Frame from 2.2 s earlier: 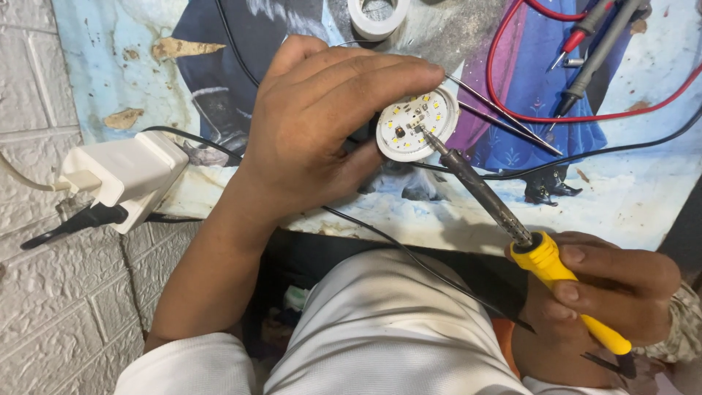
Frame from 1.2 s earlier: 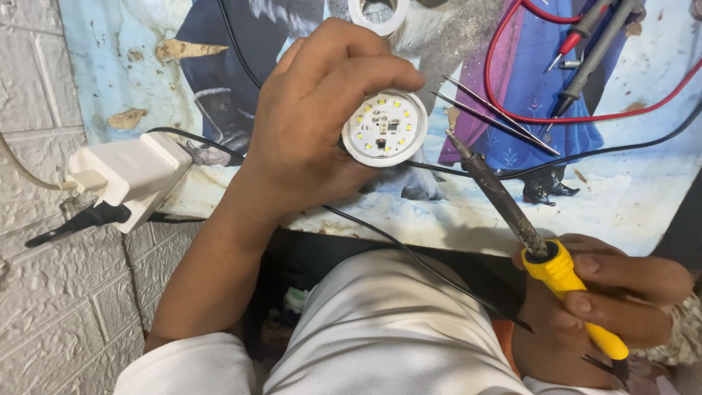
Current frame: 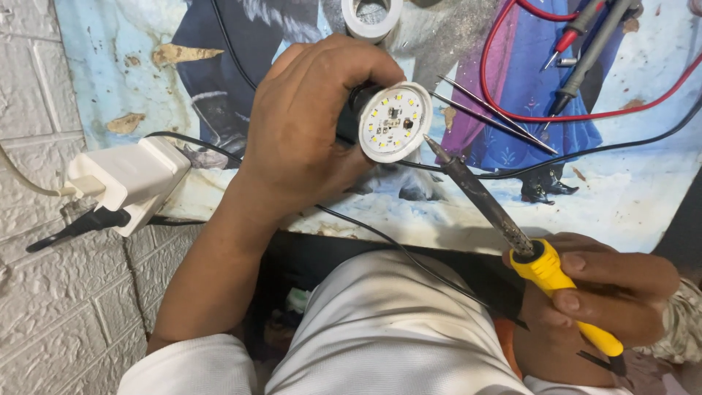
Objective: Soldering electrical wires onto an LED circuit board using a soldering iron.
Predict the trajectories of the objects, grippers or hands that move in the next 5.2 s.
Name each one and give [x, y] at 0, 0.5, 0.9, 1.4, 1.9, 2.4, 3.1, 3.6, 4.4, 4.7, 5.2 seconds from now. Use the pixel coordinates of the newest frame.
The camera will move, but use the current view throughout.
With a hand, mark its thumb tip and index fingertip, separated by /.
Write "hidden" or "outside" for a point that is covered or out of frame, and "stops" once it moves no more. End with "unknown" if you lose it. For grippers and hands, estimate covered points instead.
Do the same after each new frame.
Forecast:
white LED bulb with exposed circuit board: [394, 122] [395, 130] [396, 133] [398, 134] [406, 130] stops
yellow-handled soldering iron: [528, 251] [518, 246] [511, 241] [510, 238] [541, 243] [530, 240] [525, 238] stops
left hand: [409, 120]/[395, 75] [414, 110]/[410, 80] [416, 109]/[414, 84] [419, 114]/[418, 85] [411, 126]/[427, 79] [387, 120]/[429, 71] [397, 121]/[432, 80] [393, 120]/[432, 81] [395, 122]/[432, 80] stops
right hand: [562, 305]/[564, 259] [556, 300]/[557, 255] [535, 282]/[553, 267] [531, 264]/[551, 263] [569, 290]/[575, 254] [556, 289]/[566, 290] [555, 291]/[565, 288] [560, 284]/[566, 289] [559, 288]/[565, 289] [562, 287]/[566, 290] [552, 290]/[559, 288]

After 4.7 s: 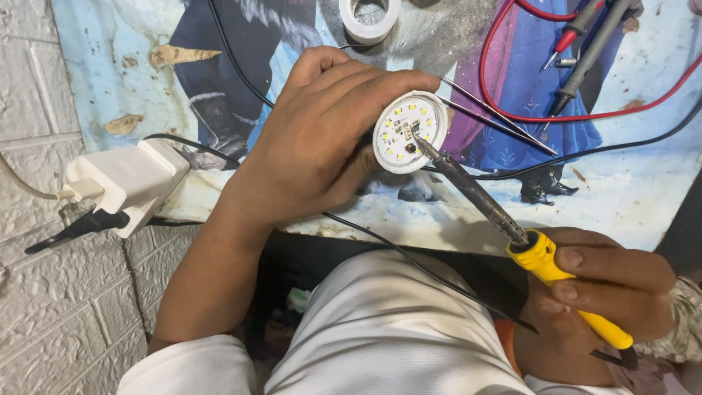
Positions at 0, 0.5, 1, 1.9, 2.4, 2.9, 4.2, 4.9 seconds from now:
white LED bulb with exposed circuit board: [409, 132] [408, 132] [408, 131] [409, 134] [413, 137] [414, 138] [417, 145] [417, 145]
yellow-handled soldering iron: [524, 241] [521, 242] [519, 244] [540, 251] [532, 252] [545, 259] [533, 255] [533, 255]
left hand: [391, 126]/[427, 84] [395, 130]/[428, 86] [398, 133]/[428, 85] [386, 161]/[413, 79] [388, 156]/[432, 85] [387, 156]/[433, 88] [392, 151]/[434, 95] [397, 151]/[433, 96]
right hand: [560, 291]/[564, 293] [550, 294]/[557, 292] [546, 291]/[552, 293] [579, 291]/[576, 302] [570, 306]/[572, 301] [574, 303]/[590, 310] [575, 312]/[583, 307] [574, 309]/[581, 308]

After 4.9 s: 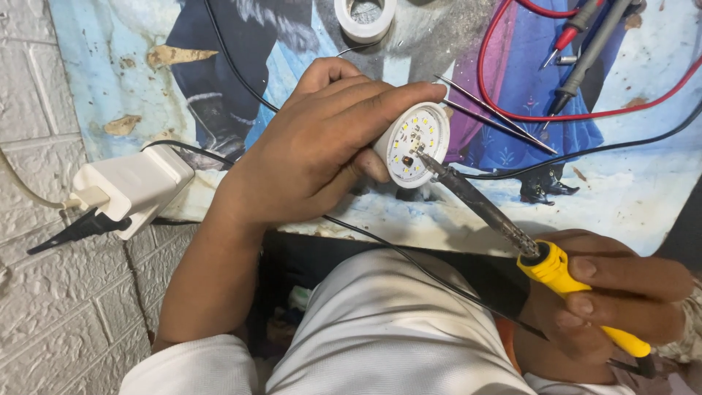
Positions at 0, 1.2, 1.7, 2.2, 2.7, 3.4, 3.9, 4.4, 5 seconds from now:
right hand: [576, 310]/[583, 308] [578, 304]/[581, 307] [578, 309]/[578, 307] [574, 307]/[579, 305] [574, 306]/[578, 306] [584, 304]/[577, 305] [573, 314]/[576, 305] [576, 305]/[579, 306] [605, 288]/[589, 296]

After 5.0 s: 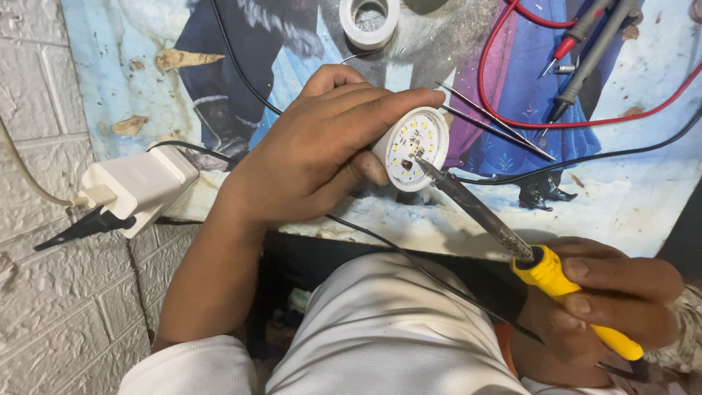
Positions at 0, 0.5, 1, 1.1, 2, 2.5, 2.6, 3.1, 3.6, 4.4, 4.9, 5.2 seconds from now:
left hand: [391, 155]/[430, 98] [394, 156]/[432, 98] [395, 156]/[432, 101] [394, 155]/[432, 100] [390, 164]/[432, 98] [387, 164]/[431, 98] [390, 163]/[431, 99] [389, 164]/[431, 99] [387, 168]/[430, 99] [387, 170]/[429, 100] [387, 168]/[430, 101] [390, 165]/[429, 101]
right hand: [604, 291]/[588, 299] [597, 304]/[586, 302] [584, 300]/[587, 304] [580, 295]/[589, 304] [588, 311]/[590, 308] [587, 304]/[589, 306] [618, 288]/[583, 310] [590, 293]/[590, 301] [584, 307]/[592, 304] stops

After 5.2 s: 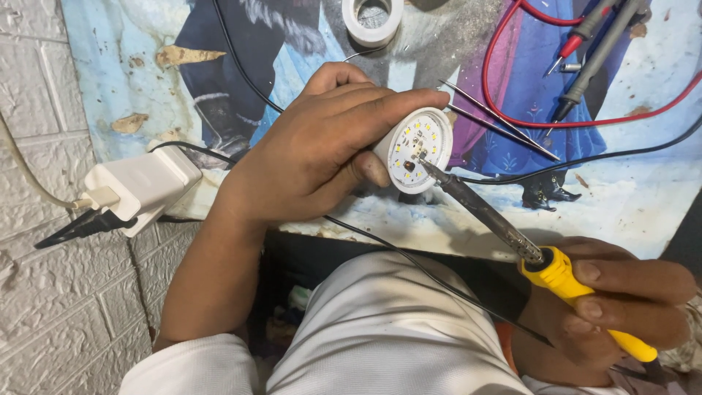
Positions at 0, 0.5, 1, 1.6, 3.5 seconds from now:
right hand: [588, 307]/[597, 308] [593, 292]/[593, 304] [607, 313]/[592, 306] [589, 312]/[590, 309] [590, 302]/[570, 300]

